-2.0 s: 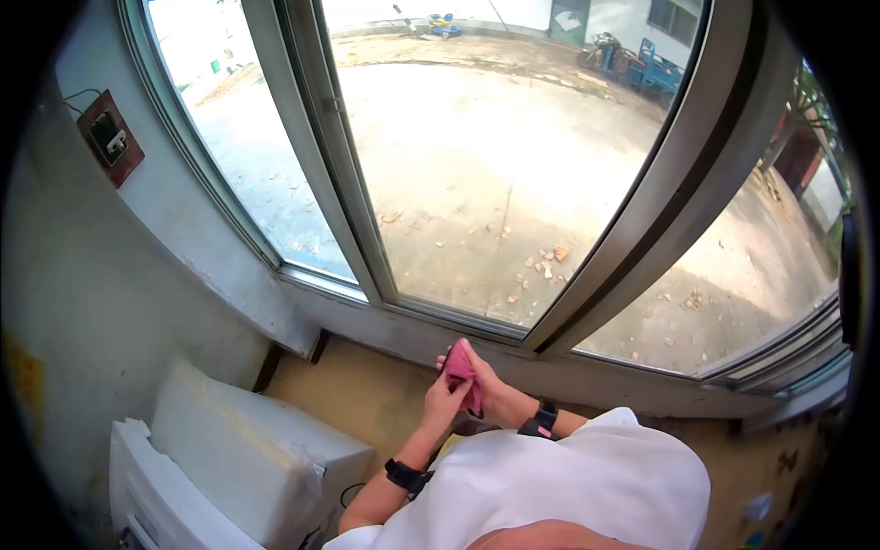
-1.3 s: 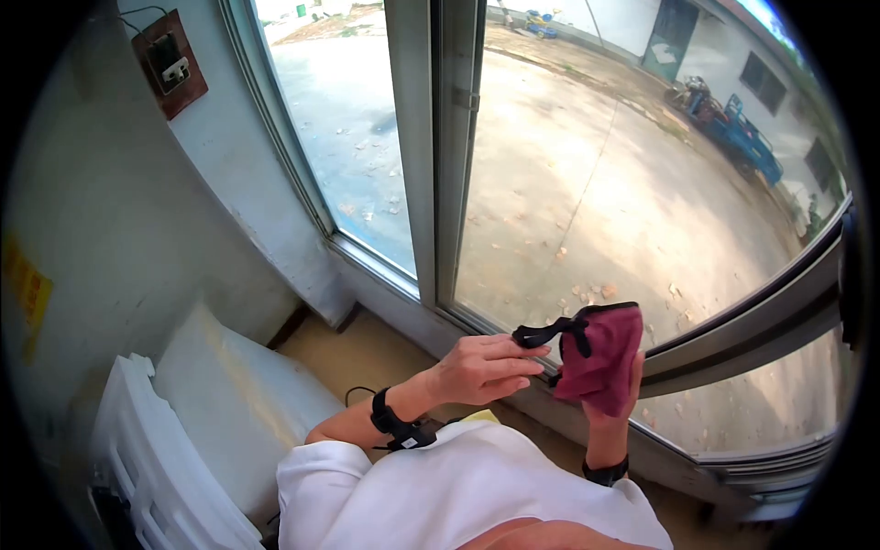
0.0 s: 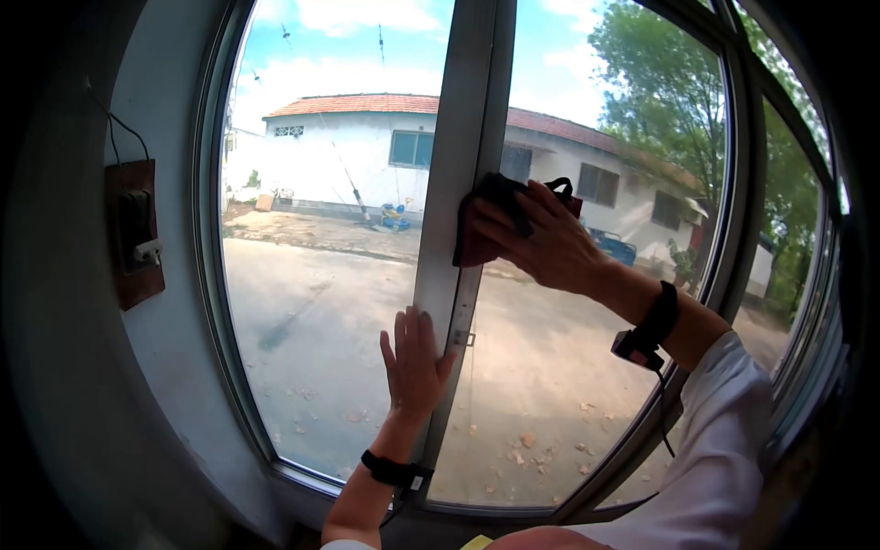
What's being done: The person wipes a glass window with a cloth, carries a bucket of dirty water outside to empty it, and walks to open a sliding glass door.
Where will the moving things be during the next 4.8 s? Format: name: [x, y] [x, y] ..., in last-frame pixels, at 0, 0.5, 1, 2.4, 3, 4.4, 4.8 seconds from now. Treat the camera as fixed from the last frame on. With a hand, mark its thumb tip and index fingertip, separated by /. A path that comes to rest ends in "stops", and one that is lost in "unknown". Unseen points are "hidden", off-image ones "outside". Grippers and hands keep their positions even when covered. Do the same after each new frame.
maroon cloth with black trim: [503, 214] [460, 38] hidden [724, 107] [617, 180] [554, 375] [482, 366]
left hand: [454, 350]/[422, 316] [452, 353]/[426, 320] [453, 356]/[424, 323] [452, 352]/[425, 321] [456, 352]/[435, 319] [564, 413]/[555, 362] [496, 370]/[466, 337]
right hand: [506, 239]/[484, 206] [454, 64]/[444, 45] outside [698, 94]/[710, 78] [604, 208]/[604, 179] [537, 405]/[534, 387] [613, 407]/[626, 381]

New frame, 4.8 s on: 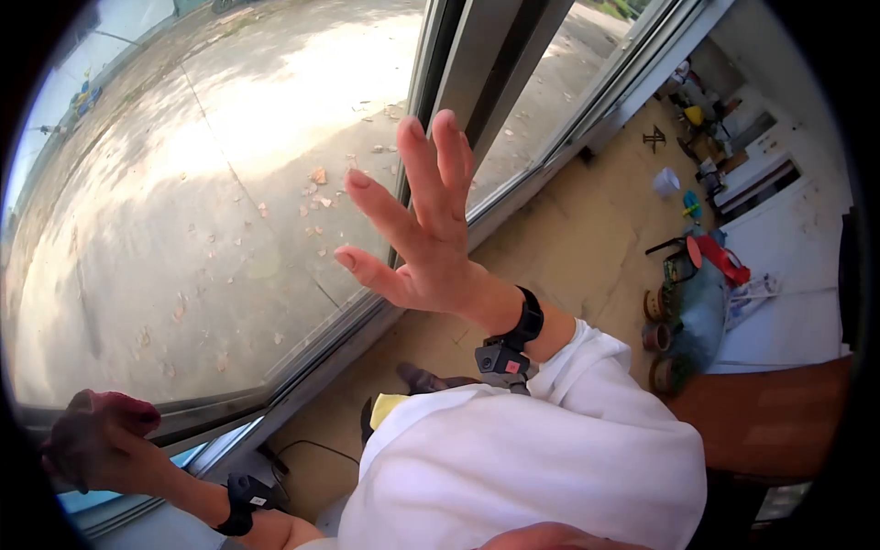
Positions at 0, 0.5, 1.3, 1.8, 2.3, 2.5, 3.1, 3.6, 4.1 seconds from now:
maroon cloth with black trim: [99, 433] [115, 437] [216, 310] [210, 190] outside [337, 54] hidden [314, 270] [192, 417]
left hand: [110, 408]/[58, 433] [115, 427]/[83, 440] [284, 289]/[201, 257] [324, 208]/[279, 98] unknown
right hand: [341, 251]/[330, 189] [347, 227]/[359, 156] [385, 236]/[383, 181] [434, 216]/[456, 160] [446, 220]/[461, 164] [448, 224]/[450, 174] [416, 229]/[428, 178] [413, 244]/[421, 191] [438, 255]/[439, 218]

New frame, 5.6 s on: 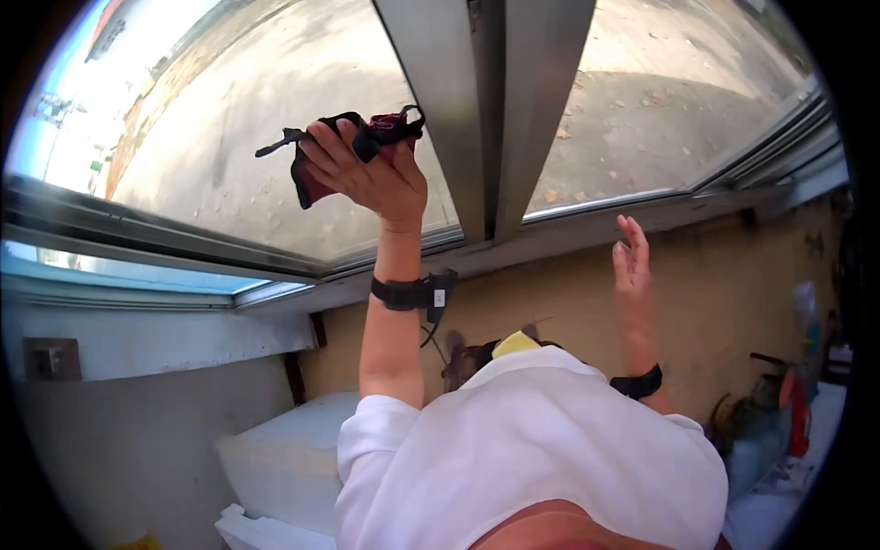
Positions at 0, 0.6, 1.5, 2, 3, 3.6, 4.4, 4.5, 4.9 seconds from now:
maroon cloth with black trim: [352, 154] [312, 224] [326, 248] [439, 230] [403, 248] [458, 263] [734, 243] [768, 262] [812, 321]
left hand: [391, 147]/[327, 132] [312, 223]/[280, 214] [304, 256]/[311, 249] [413, 248]/[418, 233] [379, 256]/[392, 253] [457, 246]/[468, 245] [738, 234]/[737, 240] [773, 254]/[771, 260] [822, 310]/[819, 317]
right hand: [621, 248]/[628, 222] [636, 289]/[655, 270] [578, 259]/[585, 234] [591, 285]/[596, 265] [591, 317]/[602, 300] [682, 353]/[690, 342] [758, 340]/[760, 336] [763, 340]/[766, 338] [806, 327]/[805, 328]

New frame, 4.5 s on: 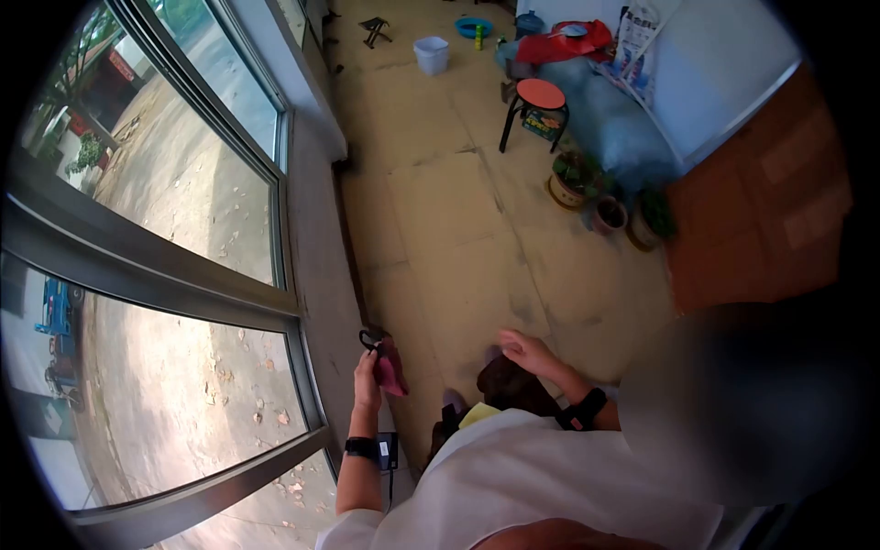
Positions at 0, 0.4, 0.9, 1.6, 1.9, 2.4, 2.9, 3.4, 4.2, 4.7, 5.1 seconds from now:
maroon cloth with black trim: [388, 366] [475, 165] [433, 64] [416, 36] [378, 48] [377, 39] [406, 23] [406, 21] [406, 21] [342, 41] [310, 52]
white plastic bucket: [432, 55] [432, 55] [432, 55] [432, 55] [432, 55] [432, 55] [432, 55] [437, 56] [430, 47] [422, 34] [409, 27]
left hand: [375, 354]/[384, 348] [457, 145]/[469, 141] [403, 60]/[413, 54] [411, 34]/[412, 36] [372, 44]/[373, 51] [374, 39]/[367, 41] [400, 25]/[384, 31] [401, 23]/[387, 30] [400, 23]/[388, 27] [335, 40]/[321, 42] [301, 52]/[296, 54]
right hand: [505, 352]/[502, 332] [485, 181]/[485, 171] [463, 63]/[459, 68] [435, 20]/[432, 24] [446, 21]/[445, 25] [447, 31]/[446, 38] [449, 46]/[441, 55] [453, 46]/[447, 55] [431, 41]/[435, 42] [419, 26]/[424, 25] [409, 15]/[414, 14]

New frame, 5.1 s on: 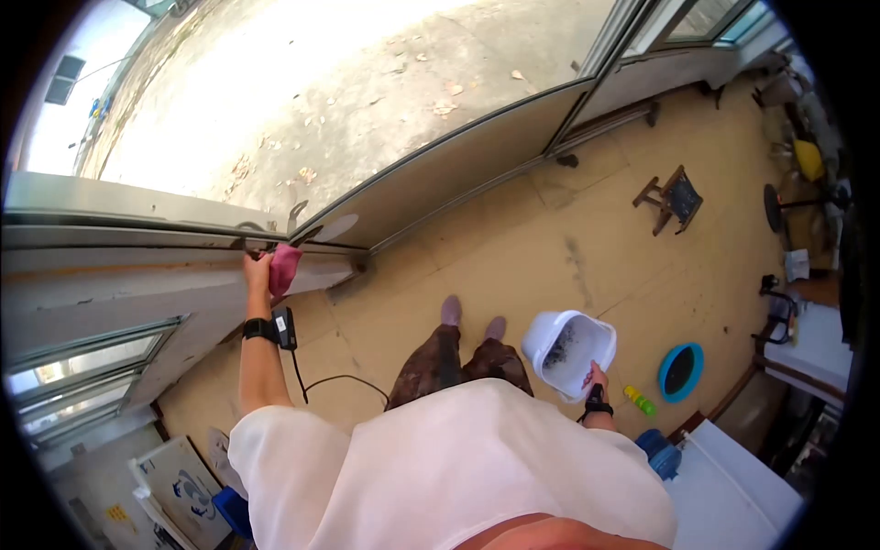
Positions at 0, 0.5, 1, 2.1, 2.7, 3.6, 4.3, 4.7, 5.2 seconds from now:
maroon cloth with black trim: [282, 269] [293, 264] [326, 244] [425, 70] [469, 39] [457, 63] [394, 63] [335, 33] [287, 3]
white plastic bucket: [569, 353] [555, 329] [545, 321] [511, 253] [468, 154] [330, 128] [278, 107] [262, 66] [247, 36]
metal-framed glass door: [406, 117] [419, 102] [434, 95] [671, 68] [631, 145] [678, 92] [662, 129] [655, 140] [649, 166]
left hand: [270, 255]/[261, 250] [280, 249]/[270, 242] [313, 231]/[304, 206] [437, 56]/[460, 41] [494, 40]/[499, 38] [472, 64]/[490, 65] [390, 71]/[414, 75] [321, 35]/[347, 40] [264, 4]/[286, 6]
right hand: [592, 359]/[592, 371] [571, 334]/[571, 346] [561, 326]/[562, 339] [523, 271]/[523, 284] [488, 177]/[473, 185] [328, 123]/[323, 121] [269, 105]/[269, 98] [249, 62]/[252, 56] [235, 33]/[239, 27]

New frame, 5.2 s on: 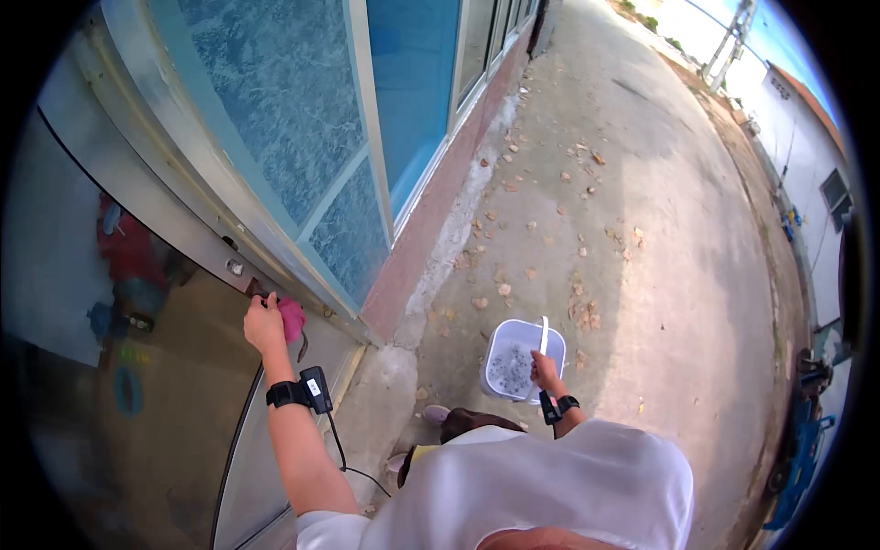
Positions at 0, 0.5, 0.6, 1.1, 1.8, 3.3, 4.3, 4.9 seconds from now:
maroon cloth with black trim: [290, 319] [310, 386] [333, 448] outside outside hidden hidden hidden
white plastic bucket: [524, 360] [493, 364] [474, 372] [426, 509] outside hidden hidden hidden
left hand: [273, 292]/[263, 300] [295, 372]/[292, 371] [315, 439]/[313, 435] outside outside unknown
right hand: [531, 351]/[534, 359] [497, 355]/[504, 362] [480, 358]/[488, 363] [417, 508]/[424, 505] outside unknown

